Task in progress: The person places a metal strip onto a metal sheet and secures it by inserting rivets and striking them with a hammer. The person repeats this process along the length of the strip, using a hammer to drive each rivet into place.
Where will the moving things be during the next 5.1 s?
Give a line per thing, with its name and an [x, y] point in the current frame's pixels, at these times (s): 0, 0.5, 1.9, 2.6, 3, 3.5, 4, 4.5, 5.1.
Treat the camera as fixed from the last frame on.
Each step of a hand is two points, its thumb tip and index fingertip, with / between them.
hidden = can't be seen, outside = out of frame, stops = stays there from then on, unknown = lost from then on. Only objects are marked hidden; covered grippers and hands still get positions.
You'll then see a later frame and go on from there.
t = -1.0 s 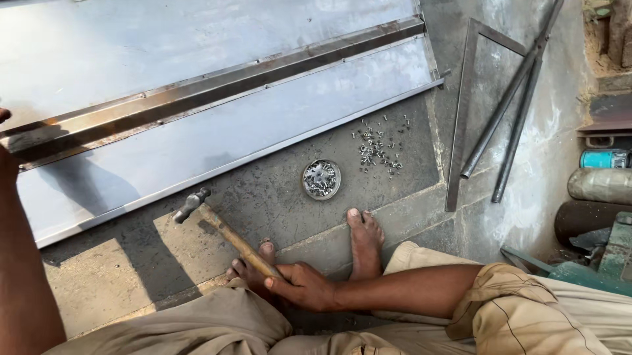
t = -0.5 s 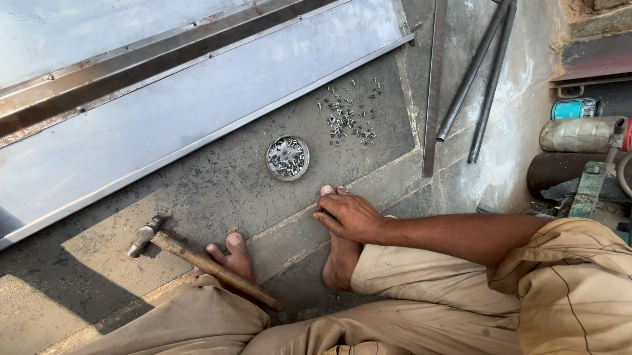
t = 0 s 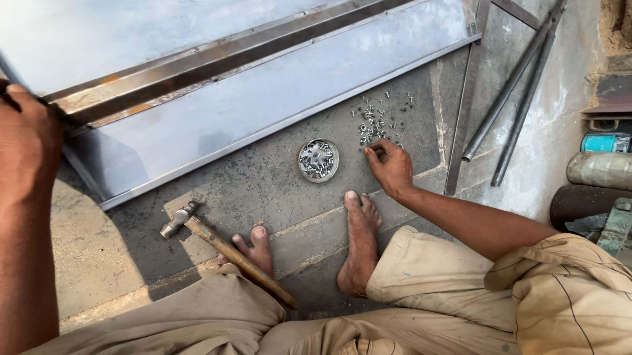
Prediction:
ball-peen hammer with wooden handle: [219, 245] [219, 245] [205, 228] [211, 240] [227, 133] [161, 79] [128, 105] [172, 79] [149, 90]
metal sheet with riveted strip: [279, 34] [314, 23] [308, 20] [292, 26] [291, 24] [270, 24] [268, 28] [277, 24] [279, 26]
right hand: [366, 152]/[371, 151] [324, 143]/[327, 137] [217, 259]/[228, 238] [225, 258]/[231, 242] [254, 168]/[242, 134] [199, 123]/[181, 78] [176, 136]/[148, 93] [204, 125]/[193, 82] [191, 132]/[175, 91]

